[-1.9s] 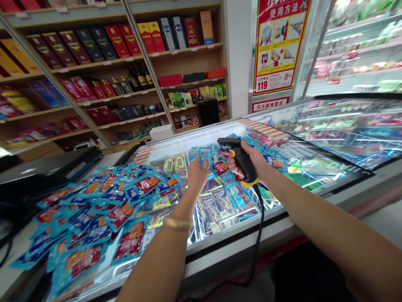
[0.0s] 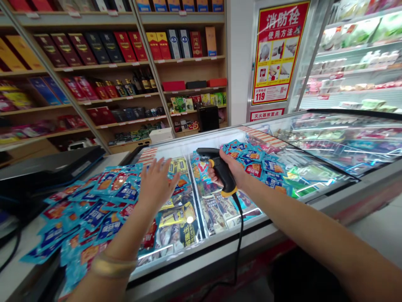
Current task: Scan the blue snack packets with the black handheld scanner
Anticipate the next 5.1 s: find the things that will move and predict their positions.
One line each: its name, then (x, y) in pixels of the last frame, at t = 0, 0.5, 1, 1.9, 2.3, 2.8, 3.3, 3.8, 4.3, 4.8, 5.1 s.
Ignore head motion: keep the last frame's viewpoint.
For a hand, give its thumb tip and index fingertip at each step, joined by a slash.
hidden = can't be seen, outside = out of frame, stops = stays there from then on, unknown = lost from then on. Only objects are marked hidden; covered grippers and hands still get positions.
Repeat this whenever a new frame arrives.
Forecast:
black and yellow handheld scanner: (222, 169) (256, 162) (254, 166) (224, 167) (195, 184) (246, 155) (246, 162) (245, 166) (243, 168) (236, 166) (205, 170)
blue snack packet: hidden (224, 168) (214, 163) (166, 148) (132, 181) hidden hidden hidden hidden hidden hidden
blue snack packet: hidden hidden hidden hidden hidden (218, 165) (215, 175) (206, 164) (207, 164) (187, 156) (129, 181)
left hand: (178, 173)/(172, 161) (231, 177)/(229, 172) (210, 165)/(215, 172) (165, 155)/(167, 149) (143, 184)/(143, 176) (217, 169)/(210, 158) (214, 175)/(215, 172) (205, 167)/(202, 165) (206, 167)/(201, 164) (187, 160)/(188, 150) (145, 175)/(145, 164)
right hand: (219, 152)/(212, 163) (256, 147)/(249, 155) (251, 149)/(245, 160) (220, 149)/(213, 161) (191, 165)/(184, 178) (244, 141)/(236, 149) (246, 145)/(239, 155) (242, 149)/(235, 159) (238, 151)/(232, 162) (232, 149)/(226, 160) (203, 152)/(195, 165)

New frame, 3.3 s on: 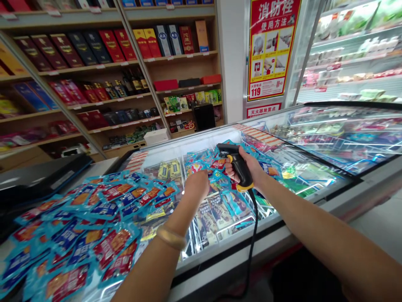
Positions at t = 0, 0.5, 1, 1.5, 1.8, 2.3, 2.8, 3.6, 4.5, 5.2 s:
black and yellow handheld scanner: (239, 164) (237, 169) (234, 172) (228, 170) (192, 177) (205, 173) (243, 159) (242, 166) (185, 183) (211, 172)
blue snack packet: (207, 179) (196, 168) (197, 169) (174, 161) (110, 194) hidden hidden hidden hidden hidden
blue snack packet: hidden hidden hidden hidden hidden hidden (218, 166) (206, 159) (109, 194) hidden
left hand: (205, 179)/(207, 176) (194, 172)/(192, 170) (196, 172)/(191, 169) (174, 166)/(176, 154) (128, 186)/(129, 172) (161, 177)/(154, 161) (222, 171)/(215, 161) (208, 164)/(207, 162) (129, 191)/(125, 178) (162, 180)/(150, 162)
right hand: (238, 146)/(230, 157) (234, 151)/(226, 163) (229, 153)/(223, 166) (222, 151)/(216, 164) (190, 156)/(180, 172) (204, 154)/(195, 167) (245, 146)/(237, 154) (238, 148)/(231, 160) (181, 162)/(172, 178) (209, 152)/(199, 166)

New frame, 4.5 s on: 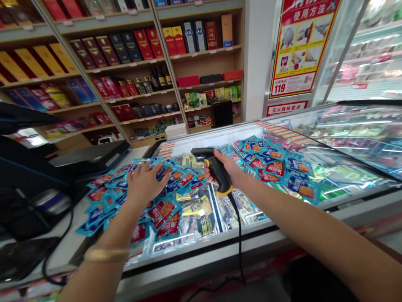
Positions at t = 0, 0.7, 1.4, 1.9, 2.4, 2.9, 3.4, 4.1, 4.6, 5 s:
black and yellow handheld scanner: (217, 169) (242, 161) (284, 160) (286, 162) (283, 170) (270, 162) (214, 178) (279, 155) (300, 154) (301, 154)
blue snack packet: hidden hidden (258, 177) (244, 161) (240, 159) (216, 156) (156, 176) hidden hidden hidden
blue snack packet: hidden hidden hidden hidden hidden hidden hidden hidden (268, 157) (246, 150)
left hand: (168, 172)/(163, 161) (195, 165)/(185, 149) (257, 185)/(260, 177) (245, 165)/(242, 171) (242, 163)/(239, 170) (214, 156)/(217, 145) (174, 179)/(167, 166) (227, 164)/(217, 147) (279, 166)/(276, 150) (251, 150)/(252, 151)
right hand: (214, 150)/(207, 163) (239, 143)/(232, 155) (285, 145)/(277, 153) (287, 145)/(277, 154) (277, 150)/(270, 160) (265, 145)/(258, 156) (211, 160)/(204, 172) (279, 139)/(269, 149) (306, 141)/(296, 146) (308, 140)/(296, 147)

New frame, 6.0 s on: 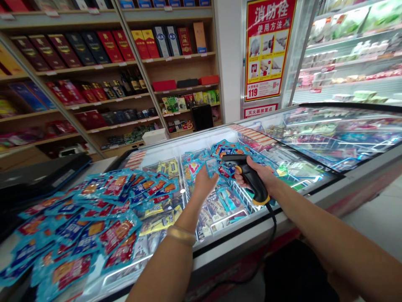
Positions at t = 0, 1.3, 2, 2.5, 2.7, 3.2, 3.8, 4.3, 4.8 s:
black and yellow handheld scanner: (251, 176) (202, 173) (251, 157) (249, 165) (249, 165) (248, 164) (188, 185) (201, 177) (252, 160)
blue snack packet: hidden hidden (231, 171) (214, 158) (215, 157) (211, 156) (128, 191) hidden hidden
left hand: (215, 174)/(215, 168) (154, 179)/(140, 163) (236, 176)/(233, 163) (212, 161)/(213, 159) (214, 162)/(214, 159) (210, 161)/(209, 152) (151, 195)/(141, 179) (153, 189)/(142, 173) (236, 186)/(227, 162)
right hand: (244, 156)/(239, 170) (200, 155)/(192, 168) (256, 142)/(245, 152) (248, 145)/(239, 158) (247, 146)/(239, 158) (247, 146)/(238, 158) (183, 166)/(176, 182) (199, 158)/(191, 173) (255, 145)/(244, 155)

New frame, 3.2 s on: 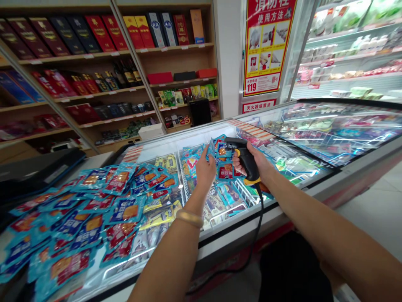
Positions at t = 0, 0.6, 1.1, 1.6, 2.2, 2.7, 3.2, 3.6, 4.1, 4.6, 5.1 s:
black and yellow handheld scanner: (247, 159) (187, 180) (201, 171) (251, 155) (249, 160) (246, 166) (239, 161) (183, 176) (197, 170) (283, 154) (275, 156)
blue snack packet: (210, 150) (125, 185) hidden hidden hidden hidden hidden hidden hidden hidden hidden
blue snack packet: hidden hidden hidden (226, 170) (210, 164) (208, 160) (194, 155) (122, 180) hidden hidden hidden
left hand: (209, 155)/(208, 146) (149, 190)/(138, 174) (151, 184)/(139, 167) (235, 180)/(226, 156) (211, 167)/(214, 168) (206, 163)/(197, 170) (194, 159)/(194, 148) (142, 188)/(133, 172) (151, 183)/(138, 166) (265, 181)/(256, 154) (255, 183)/(255, 163)
right hand: (246, 140)/(238, 153) (182, 160)/(175, 176) (198, 153)/(190, 167) (254, 139)/(244, 149) (251, 142)/(241, 154) (243, 146)/(236, 160) (237, 143)/(229, 155) (181, 154)/(171, 171) (196, 151)/(185, 165) (287, 138)/(276, 148) (279, 141)/(268, 149)

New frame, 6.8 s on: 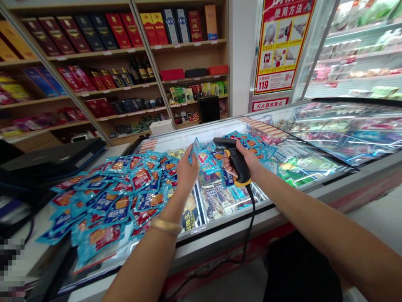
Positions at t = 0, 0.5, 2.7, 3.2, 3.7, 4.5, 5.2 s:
black and yellow handheld scanner: (237, 159) (190, 175) (246, 161) (190, 176) (223, 154) (250, 154) (249, 161)
blue snack packet: (195, 150) (136, 180) hidden hidden hidden hidden hidden
blue snack packet: hidden hidden (199, 155) (135, 179) hidden hidden hidden
blue snack packet: hidden hidden hidden hidden hidden (219, 160) (209, 156)
left hand: (194, 153)/(193, 146) (152, 181)/(144, 170) (197, 151)/(200, 150) (145, 177)/(142, 167) (183, 156)/(178, 143) (216, 157)/(217, 156) (209, 154)/(207, 152)
right hand: (236, 141)/(227, 153) (187, 156)/(180, 168) (241, 143)/(234, 154) (189, 156)/(181, 168) (223, 137)/(215, 148) (253, 137)/(243, 147) (245, 141)/(239, 154)

